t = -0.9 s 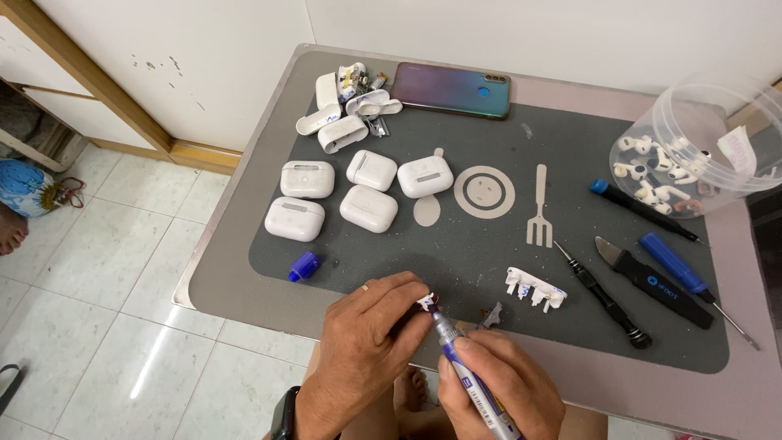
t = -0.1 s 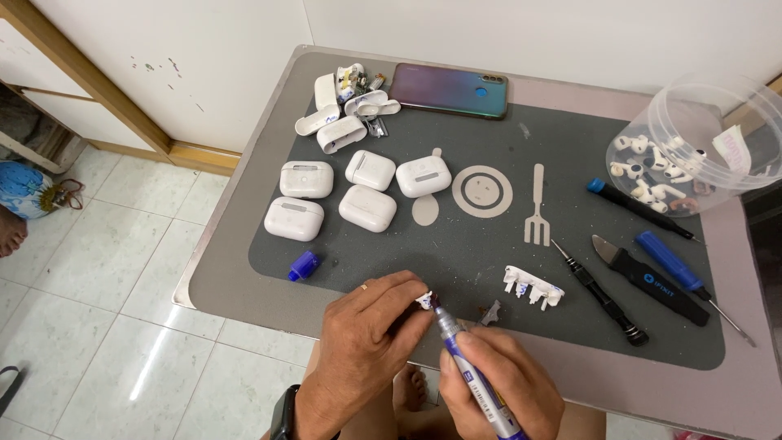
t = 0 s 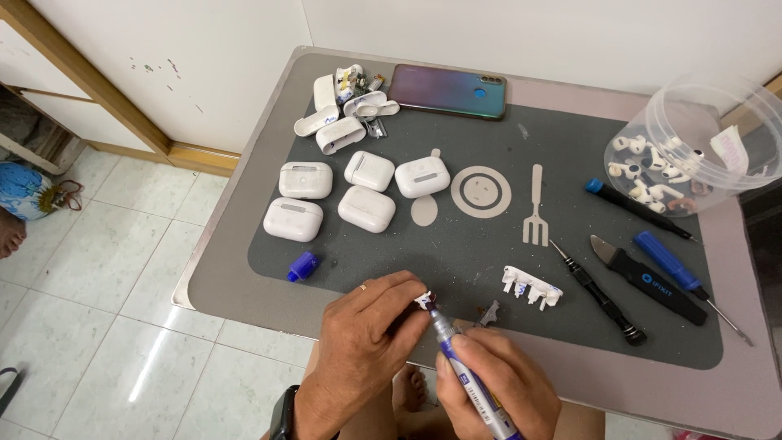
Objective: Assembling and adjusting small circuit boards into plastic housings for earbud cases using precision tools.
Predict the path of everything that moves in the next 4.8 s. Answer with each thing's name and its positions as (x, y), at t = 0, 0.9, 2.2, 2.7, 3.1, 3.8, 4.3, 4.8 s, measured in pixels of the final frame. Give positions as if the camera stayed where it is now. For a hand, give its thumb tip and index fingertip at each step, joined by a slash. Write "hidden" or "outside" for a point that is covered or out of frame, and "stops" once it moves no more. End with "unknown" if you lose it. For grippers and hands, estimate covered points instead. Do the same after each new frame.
blue and silver marker: (472, 383) (477, 377) (473, 377) (474, 380) (528, 369) (546, 368) (547, 366) (535, 337)
small circuit board assembly with white ends: (420, 304) (420, 303) (419, 304) (419, 303) (412, 302) (405, 304) stops
left hand: (426, 301)/(422, 292) (432, 304)/(424, 291) (424, 299)/(420, 291) (427, 301)/(421, 290) (426, 308)/(421, 290) (411, 311)/(416, 290) (398, 321)/(413, 300) (405, 309)/(412, 300)
right hand: (442, 348)/(454, 339) (443, 346)/(458, 333) (437, 348)/(450, 334) (438, 349)/(452, 332) (490, 345)/(512, 322) (505, 335)/(526, 313) (505, 341)/(534, 307) (491, 309)/(508, 280)

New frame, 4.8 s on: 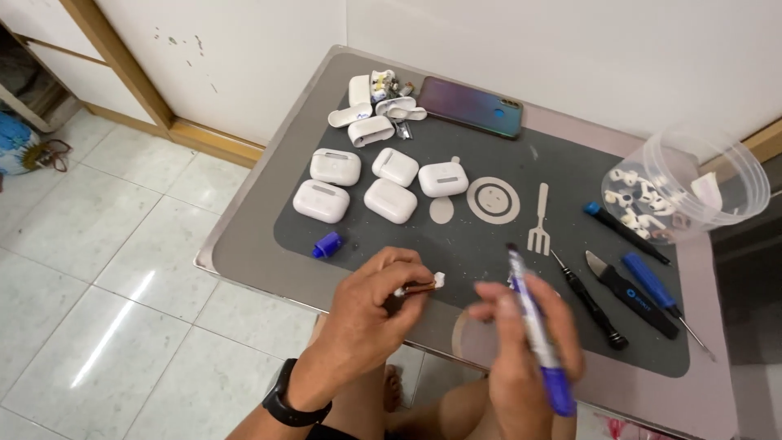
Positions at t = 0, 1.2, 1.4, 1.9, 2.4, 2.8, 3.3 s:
blue and silver marker: (539, 328) (497, 330) (500, 329) (505, 332) (514, 340) (523, 352) (496, 352)
small circuit board assembly with white ends: (419, 287) (424, 297) (424, 298) (430, 302) (443, 301) (434, 285) (435, 282)
left hand: (423, 293)/(433, 284) (430, 314)/(428, 296) (433, 315)/(432, 297) (431, 321)/(435, 294) (440, 307)/(443, 283) (429, 293)/(428, 271) (433, 290)/(430, 270)
right hand: (502, 301)/(518, 277) (444, 315)/(474, 287) (446, 321)/(480, 292) (453, 325)/(488, 294) (464, 319)/(500, 299) (493, 340)/(496, 320) (467, 325)/(477, 312)

